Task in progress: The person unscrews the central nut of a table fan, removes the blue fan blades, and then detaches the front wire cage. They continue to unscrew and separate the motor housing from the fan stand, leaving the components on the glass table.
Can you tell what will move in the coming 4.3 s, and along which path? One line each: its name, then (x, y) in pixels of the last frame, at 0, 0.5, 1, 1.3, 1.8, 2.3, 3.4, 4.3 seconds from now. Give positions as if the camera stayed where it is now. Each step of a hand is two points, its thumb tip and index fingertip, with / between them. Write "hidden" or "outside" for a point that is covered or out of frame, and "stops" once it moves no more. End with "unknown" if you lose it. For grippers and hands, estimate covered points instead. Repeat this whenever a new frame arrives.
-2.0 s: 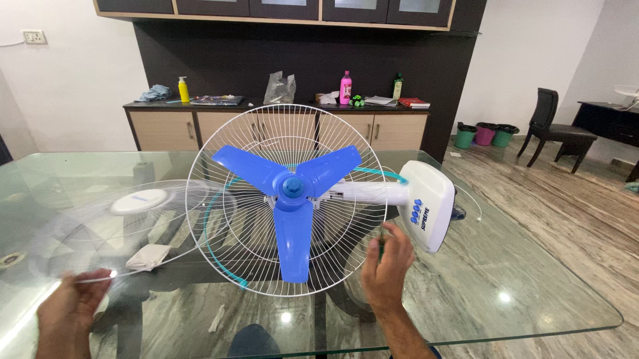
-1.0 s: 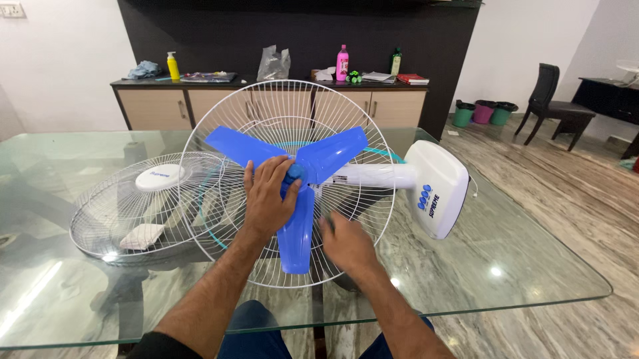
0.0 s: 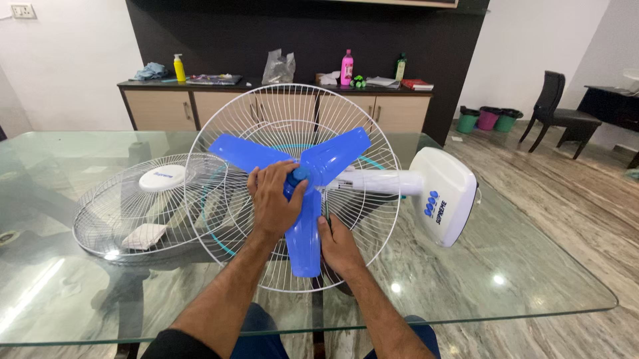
right hand: (321, 219)/(318, 232) (319, 221)/(321, 230) (318, 217)/(320, 219) (317, 224)/(316, 233) (319, 223)/(320, 229) (315, 227)/(319, 233) stops

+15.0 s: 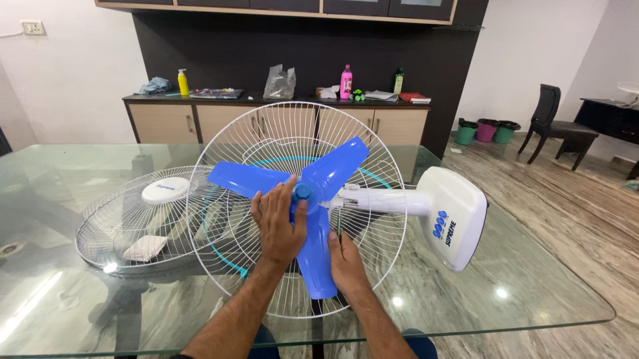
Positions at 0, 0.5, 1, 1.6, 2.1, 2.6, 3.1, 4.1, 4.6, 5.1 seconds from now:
left hand: (306, 205)/(292, 182) (297, 201)/(289, 187) (301, 204)/(288, 185) (306, 201)/(290, 183) (301, 198)/(290, 182) (301, 199)/(287, 183) (303, 197)/(296, 180) (313, 203)/(303, 169) (319, 200)/(302, 166) (319, 203)/(308, 170)

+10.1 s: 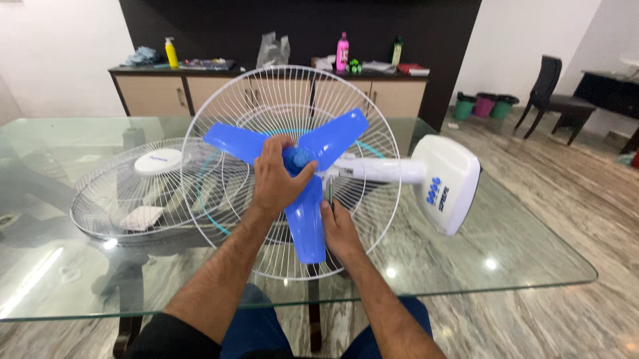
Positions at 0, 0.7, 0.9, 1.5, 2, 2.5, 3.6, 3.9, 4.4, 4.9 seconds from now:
blue three-blade fan propeller: (302, 166) (298, 168) (297, 167) (299, 166) (301, 166) (299, 167) (34, 121) (148, 164) (150, 169) (149, 180)
blue central cap nut: (301, 158) (273, 131) (149, 99) (173, 184) (214, 245) stops
left hand: (312, 166)/(292, 143) (287, 139)/(276, 120) (172, 105)/(147, 99) (183, 192)/(177, 175) (172, 151)/(158, 136) (290, 199)/(285, 199) (55, 160)/(54, 160) (138, 184)/(133, 187) (145, 163)/(129, 151) (177, 221)/(141, 210)
right hand: (324, 201)/(316, 210) (322, 201)/(316, 212) (323, 202)/(314, 212) (325, 202)/(316, 213) (326, 203)/(318, 217) (322, 204)/(313, 214) (320, 209)/(316, 222) (318, 209)/(314, 223) stops

